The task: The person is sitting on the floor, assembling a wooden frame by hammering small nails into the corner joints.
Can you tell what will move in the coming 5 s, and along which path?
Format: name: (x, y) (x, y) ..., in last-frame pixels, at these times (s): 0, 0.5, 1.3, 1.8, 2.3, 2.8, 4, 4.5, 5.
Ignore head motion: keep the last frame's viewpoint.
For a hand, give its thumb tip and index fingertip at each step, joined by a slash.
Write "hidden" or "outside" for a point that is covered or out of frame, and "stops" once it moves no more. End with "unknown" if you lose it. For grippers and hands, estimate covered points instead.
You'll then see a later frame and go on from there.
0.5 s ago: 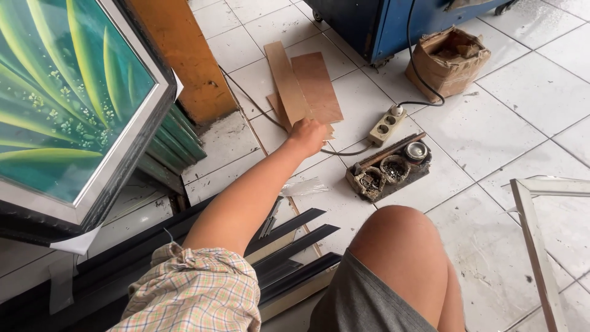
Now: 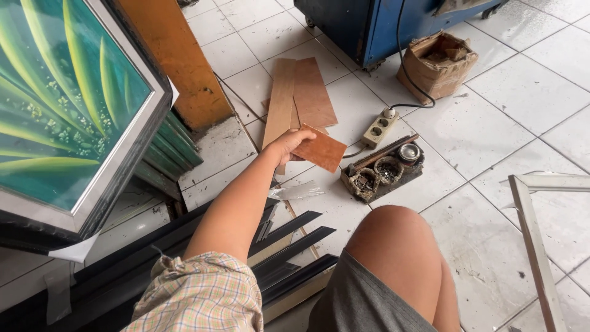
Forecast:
grey wooden picture frame: hidden outside (587, 222) (543, 237) (550, 239) (555, 239) (549, 238) stops
small reddish plywood piece: (320, 148) (471, 210) (503, 280) (505, 289) (514, 291) (517, 290) (521, 295) stops
left hand: (315, 136)/(311, 134) (452, 189)/(458, 186) (476, 302)/(488, 281) (472, 307)/(461, 279) (489, 325)/(499, 294) (483, 322)/(497, 292) (512, 271)/(507, 266) (486, 124)/(490, 157) (434, 104)/(448, 121)

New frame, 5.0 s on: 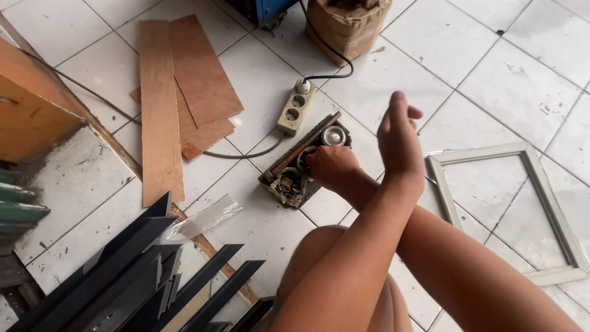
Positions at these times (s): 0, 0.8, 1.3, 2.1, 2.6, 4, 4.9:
small metal nail: hidden hidden (381, 193) hidden hidden (483, 290) (483, 290)
left hand: (402, 90)/(419, 113) (398, 92)/(405, 108) (373, 91)/(384, 106) (405, 99)/(406, 115) (496, 284)/(477, 271) (467, 321)/(457, 303) outside/(449, 318)
right hand: (318, 167)/(318, 165) (319, 162)/(319, 164) (388, 196)/(383, 191) (404, 212)/(402, 211) (495, 304)/(494, 298) outside outside

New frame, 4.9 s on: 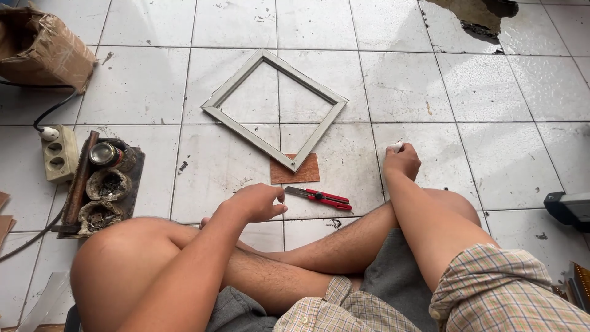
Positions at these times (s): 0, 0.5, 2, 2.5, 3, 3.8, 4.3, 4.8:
small hammer with wooden handle: (78, 182) (78, 182) (72, 190) (188, 140) (336, 163) (328, 175) (329, 178) (329, 171)
left hand: (282, 208)/(279, 204) (281, 202)/(277, 200) outside/(22, 81) (138, 103)/(161, 122) (296, 205)/(290, 196) (307, 206)/(293, 194) stops
right hand: (391, 151)/(399, 149) (394, 156)/(415, 148) (43, 212)/(40, 200) (179, 161)/(175, 134) (327, 168)/(323, 150) (311, 169)/(298, 153) (311, 171)/(296, 155) (311, 166)/(298, 146)

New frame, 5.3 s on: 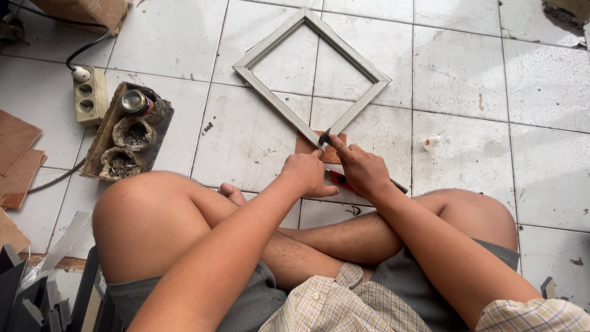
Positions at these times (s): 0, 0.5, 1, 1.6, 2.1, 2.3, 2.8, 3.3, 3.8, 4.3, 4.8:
small hammer with wooden handle: (362, 163) (359, 158) (362, 165) (361, 163) (374, 151) (387, 153) (377, 152) stops
left hand: (334, 191)/(314, 171) (335, 192)/(315, 172) (334, 191)/(314, 171) (335, 191)/(315, 171) (333, 190)/(318, 174) (331, 181)/(323, 169) (183, 66)/(217, 91) (116, 14)/(159, 24) (94, 11)/(135, 17) (159, 29)/(190, 41) (306, 169)/(301, 160)
right hand: (343, 154)/(330, 133) (344, 148)/(335, 126) (344, 155)/(332, 134) (344, 153)/(331, 134) (366, 149)/(364, 130) (386, 155)/(386, 135) (278, 154)/(273, 145) (126, 144)/(126, 147) (119, 145)/(122, 147) (216, 123)/(228, 126) (334, 145)/(335, 138)

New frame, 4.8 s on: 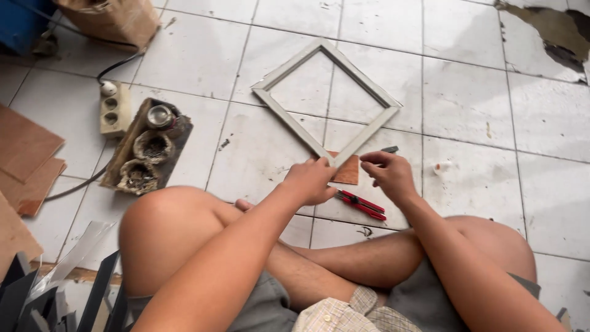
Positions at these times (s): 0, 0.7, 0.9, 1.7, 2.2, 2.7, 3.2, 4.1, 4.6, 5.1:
small hammer with wooden handle: (398, 171) (398, 171) (398, 171) (406, 178) (386, 186) (385, 188) (378, 187) (380, 186) stops
small metal nail: (360, 161) (348, 159) (347, 159) (344, 165) (344, 165) (344, 165) (344, 165) hidden hidden hidden
left hand: (333, 188)/(327, 179) (340, 203)/(339, 188) (339, 204)/(338, 188) (341, 209)/(333, 195) (344, 215)/(331, 193) (344, 219)/(330, 194) stops
right hand: (361, 166)/(362, 159) (352, 165)/(348, 147) (352, 167)/(346, 149) (396, 169)/(403, 165) (365, 168)/(362, 155) (358, 170)/(354, 161) (358, 170)/(354, 162) stops

